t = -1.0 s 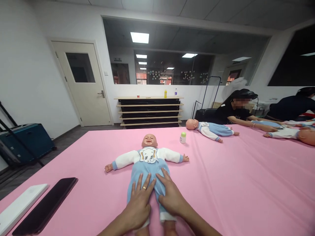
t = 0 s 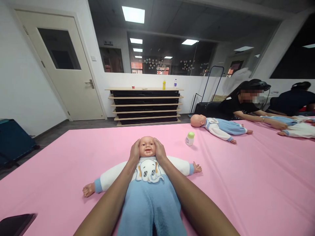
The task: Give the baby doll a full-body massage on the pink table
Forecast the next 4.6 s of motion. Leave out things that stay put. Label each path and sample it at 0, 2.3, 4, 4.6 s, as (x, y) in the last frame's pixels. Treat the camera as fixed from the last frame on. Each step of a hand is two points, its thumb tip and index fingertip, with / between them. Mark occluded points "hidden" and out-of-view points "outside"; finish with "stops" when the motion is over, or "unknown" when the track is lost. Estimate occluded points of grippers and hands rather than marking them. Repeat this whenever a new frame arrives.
right hand: (154, 139)/(153, 137) (187, 126)/(189, 130) (171, 148)/(173, 133) (141, 190)/(148, 157)

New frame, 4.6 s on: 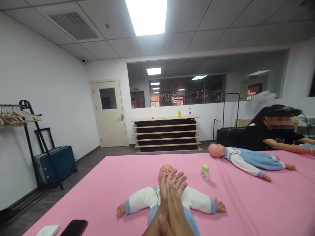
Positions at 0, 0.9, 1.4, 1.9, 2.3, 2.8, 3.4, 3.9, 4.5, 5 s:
right hand: (163, 205)/(167, 181) (170, 206)/(169, 188) (170, 208)/(170, 189) (170, 208)/(170, 189) (171, 208)/(169, 190) (171, 207)/(170, 190) (165, 206)/(161, 192) (167, 208)/(164, 191) (170, 201)/(171, 187) (166, 212)/(163, 195)

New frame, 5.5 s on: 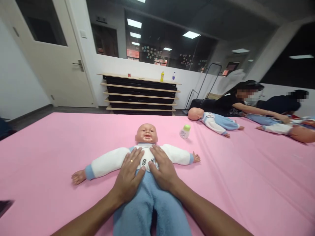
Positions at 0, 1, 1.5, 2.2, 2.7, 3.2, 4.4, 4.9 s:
left hand: (142, 168)/(144, 152) (143, 169)/(140, 151) (146, 180)/(152, 160) (142, 174)/(148, 157) (142, 169)/(146, 153) (143, 168)/(146, 154) (143, 170)/(146, 153) (143, 174)/(148, 157)
right hand: (150, 163)/(150, 149) (150, 167)/(151, 152) (150, 162)/(151, 147) (148, 164)/(147, 150) (150, 171)/(144, 159) (152, 163)/(150, 151) (150, 166)/(145, 157) (152, 164)/(151, 150)

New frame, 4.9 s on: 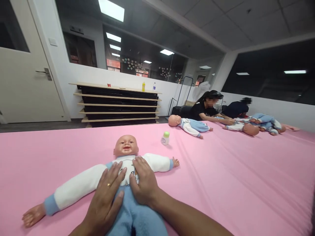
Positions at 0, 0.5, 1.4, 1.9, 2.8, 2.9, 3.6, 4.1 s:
left hand: (120, 191)/(125, 171) (120, 188)/(122, 168) (121, 186)/(123, 167) (113, 184)/(116, 165) (117, 185)/(120, 166) (117, 185)/(119, 166) (118, 186)/(120, 166) (121, 190)/(126, 171)
right hand: (130, 177)/(129, 162) (128, 177)/(126, 164) (128, 180)/(125, 165) (124, 190)/(115, 180) (124, 187)/(120, 176) (124, 184)/(120, 173) (123, 188)/(119, 177) (128, 175)/(133, 158)

